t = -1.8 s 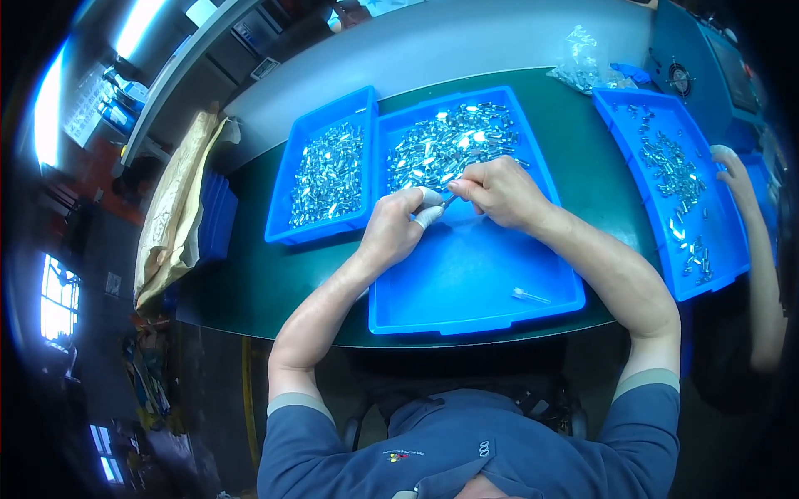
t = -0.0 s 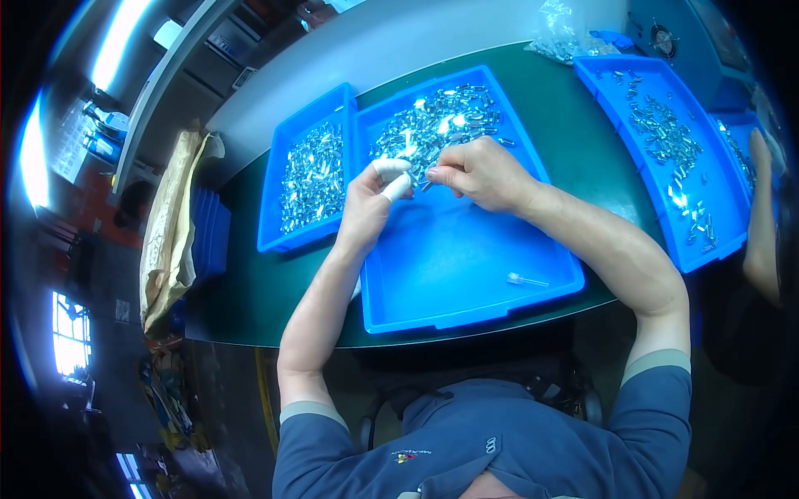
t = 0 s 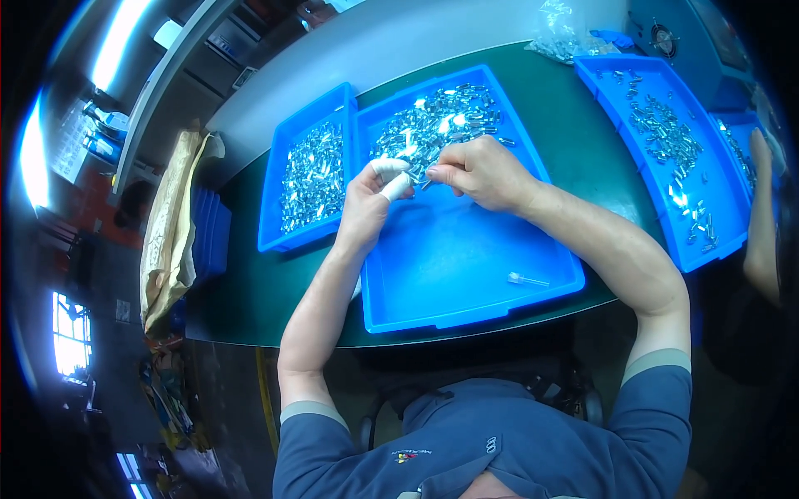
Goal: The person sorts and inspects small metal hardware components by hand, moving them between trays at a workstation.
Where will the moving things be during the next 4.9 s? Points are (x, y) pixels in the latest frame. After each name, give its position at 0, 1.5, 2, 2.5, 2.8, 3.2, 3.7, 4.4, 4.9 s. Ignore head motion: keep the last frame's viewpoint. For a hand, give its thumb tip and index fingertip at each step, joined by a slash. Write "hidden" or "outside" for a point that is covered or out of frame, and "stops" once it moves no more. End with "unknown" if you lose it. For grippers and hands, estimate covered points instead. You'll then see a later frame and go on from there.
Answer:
thin metal pin tool: (426, 183) (434, 165) (431, 173) (431, 185) (431, 188) (431, 193) (430, 170) (441, 180) (442, 190)
small shiny metal part: hidden (405, 192) (401, 200) (401, 207) (426, 197) (424, 200) hidden hidden hidden
small shiny metal part: hidden hidden hidden hidden hidden hidden hidden (400, 197) (432, 198)
left hand: (410, 180)/(409, 167) (390, 196)/(390, 177) (406, 211)/(402, 199) (400, 212)/(397, 201) (423, 208)/(419, 198) (423, 207)/(419, 195) (336, 176)/(330, 166) (398, 203)/(393, 196) (428, 208)/(424, 196)
right hand: (431, 172)/(445, 179) (434, 150)/(450, 169) (435, 162)/(452, 177) (433, 173)/(445, 181) (433, 177)/(447, 185) (431, 180)/(449, 184) (435, 156)/(449, 171) (444, 167)/(460, 181) (453, 181)/(459, 187)

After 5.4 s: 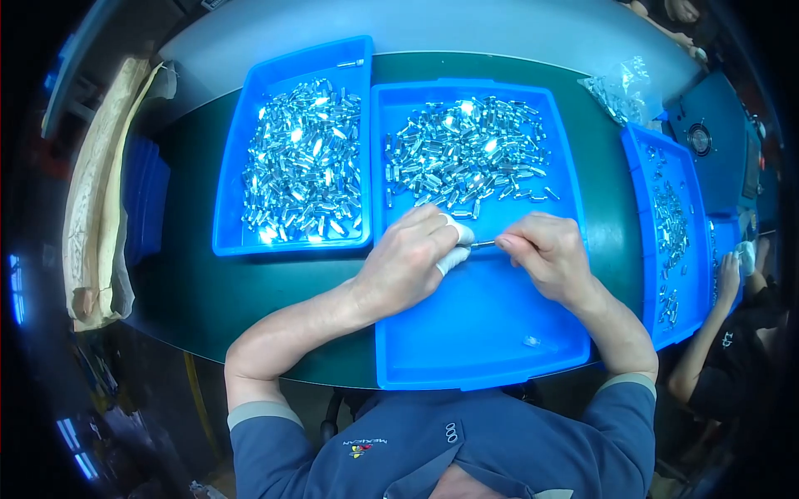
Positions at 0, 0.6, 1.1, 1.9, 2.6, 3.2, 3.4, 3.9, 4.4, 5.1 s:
thin metal pin tool: (484, 243) (505, 211) (490, 207) (477, 223) (482, 207) (472, 218) (467, 228) (472, 228) (480, 202) (478, 214)
small shiny metal part: hidden hidden hidden hidden hidden (427, 221) (446, 226) (457, 228) hidden hidden
left hand: (461, 257)/(464, 241) (383, 180)/(381, 167) (412, 208)/(415, 192) (451, 233)/(460, 218) (360, 179)/(369, 156) (419, 227)/(424, 213) (431, 233)/(434, 218) (454, 238)/(454, 225) (359, 183)/(354, 167) (454, 224)/(451, 213)
right hand: (498, 242)/(505, 244) (519, 205)/(517, 222) (505, 200)/(504, 215) (493, 219)/(500, 222) (498, 200)/(499, 220) (489, 209)/(493, 223) (481, 219)/(488, 225) (485, 219)/(494, 222) (498, 192)/(497, 214) (493, 204)/(496, 215)

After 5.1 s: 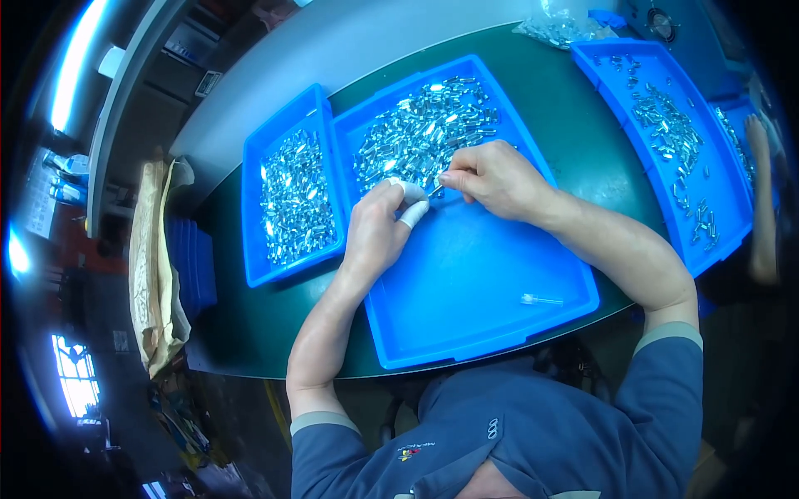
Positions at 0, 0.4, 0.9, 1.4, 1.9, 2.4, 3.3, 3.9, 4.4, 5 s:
thin metal pin tool: (436, 191) (435, 186) (434, 154) (430, 164) (428, 201) (429, 203) (426, 189) (425, 192) (427, 190) (424, 183)
small shiny metal part: hidden hidden hidden (407, 201) (418, 208) (422, 210) hidden hidden hidden hidden
left hand: (425, 208)/(419, 200) (424, 202)/(419, 193) (338, 190)/(331, 181) (411, 215)/(402, 202) (416, 219)/(410, 207) (420, 219)/(414, 208) (379, 194)/(376, 183) (402, 196)/(398, 183) (414, 206)/(415, 192) (359, 213)/(358, 193)
right hand: (442, 177)/(457, 186) (441, 172)/(460, 184) (441, 142)/(457, 166) (436, 150)/(451, 171) (434, 189)/(447, 194) (431, 188)/(449, 193) (429, 175)/(447, 189) (428, 180)/(445, 192) (429, 173)/(448, 190) (429, 169)/(448, 189)

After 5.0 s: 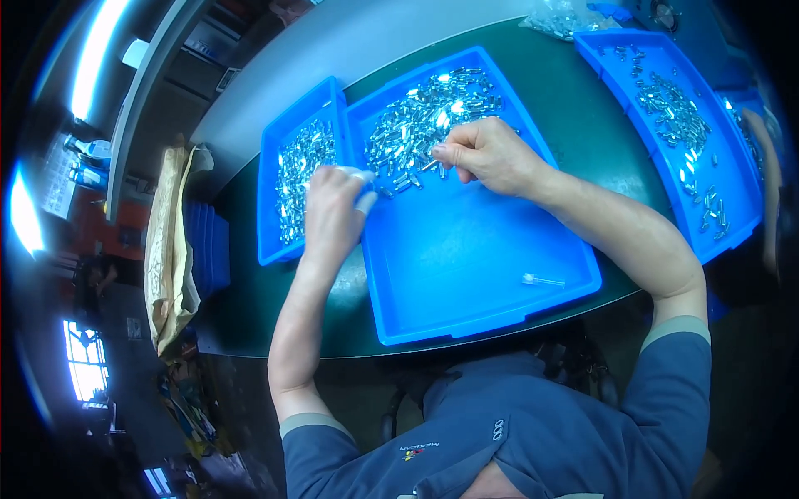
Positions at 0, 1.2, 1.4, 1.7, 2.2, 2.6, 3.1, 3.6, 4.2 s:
thin metal pin tool: (429, 165) (437, 206) (436, 207) (431, 186) (433, 191) (430, 189) (430, 195) (425, 191) (423, 181)
left hand: (370, 195)/(369, 175) (430, 218)/(432, 179) (430, 219)/(433, 179) (380, 203)/(375, 166) (374, 192)/(367, 179) (406, 208)/(399, 197) (422, 213)/(416, 197) (409, 207)/(403, 196) (403, 196)/(398, 179)
right hand: (433, 150)/(453, 171) (439, 200)/(448, 195) (439, 199)/(451, 196) (433, 171)/(457, 184) (432, 177)/(457, 185) (433, 178)/(450, 182) (431, 182)/(449, 186) (426, 174)/(447, 187) (428, 164)/(451, 178)

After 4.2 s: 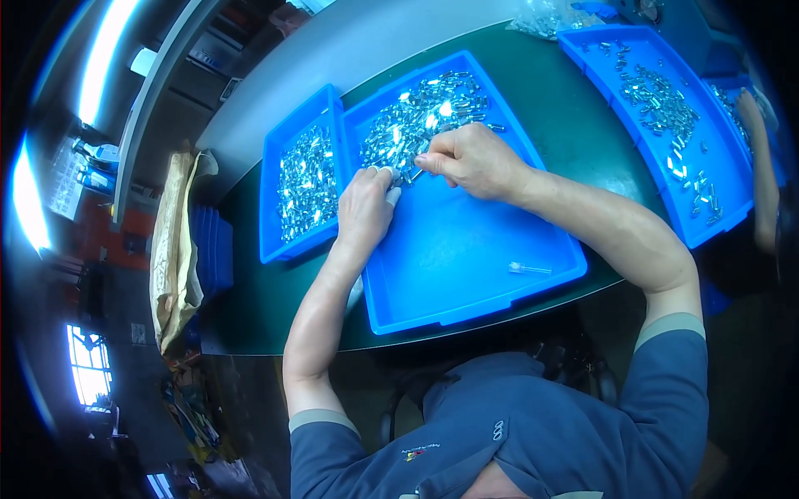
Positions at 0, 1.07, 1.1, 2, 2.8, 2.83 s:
left hand: (400, 193)/(395, 177) (411, 186)/(415, 176) (411, 188)/(415, 177) (339, 167)/(328, 156) (372, 180)/(377, 143) (375, 182)/(380, 146)

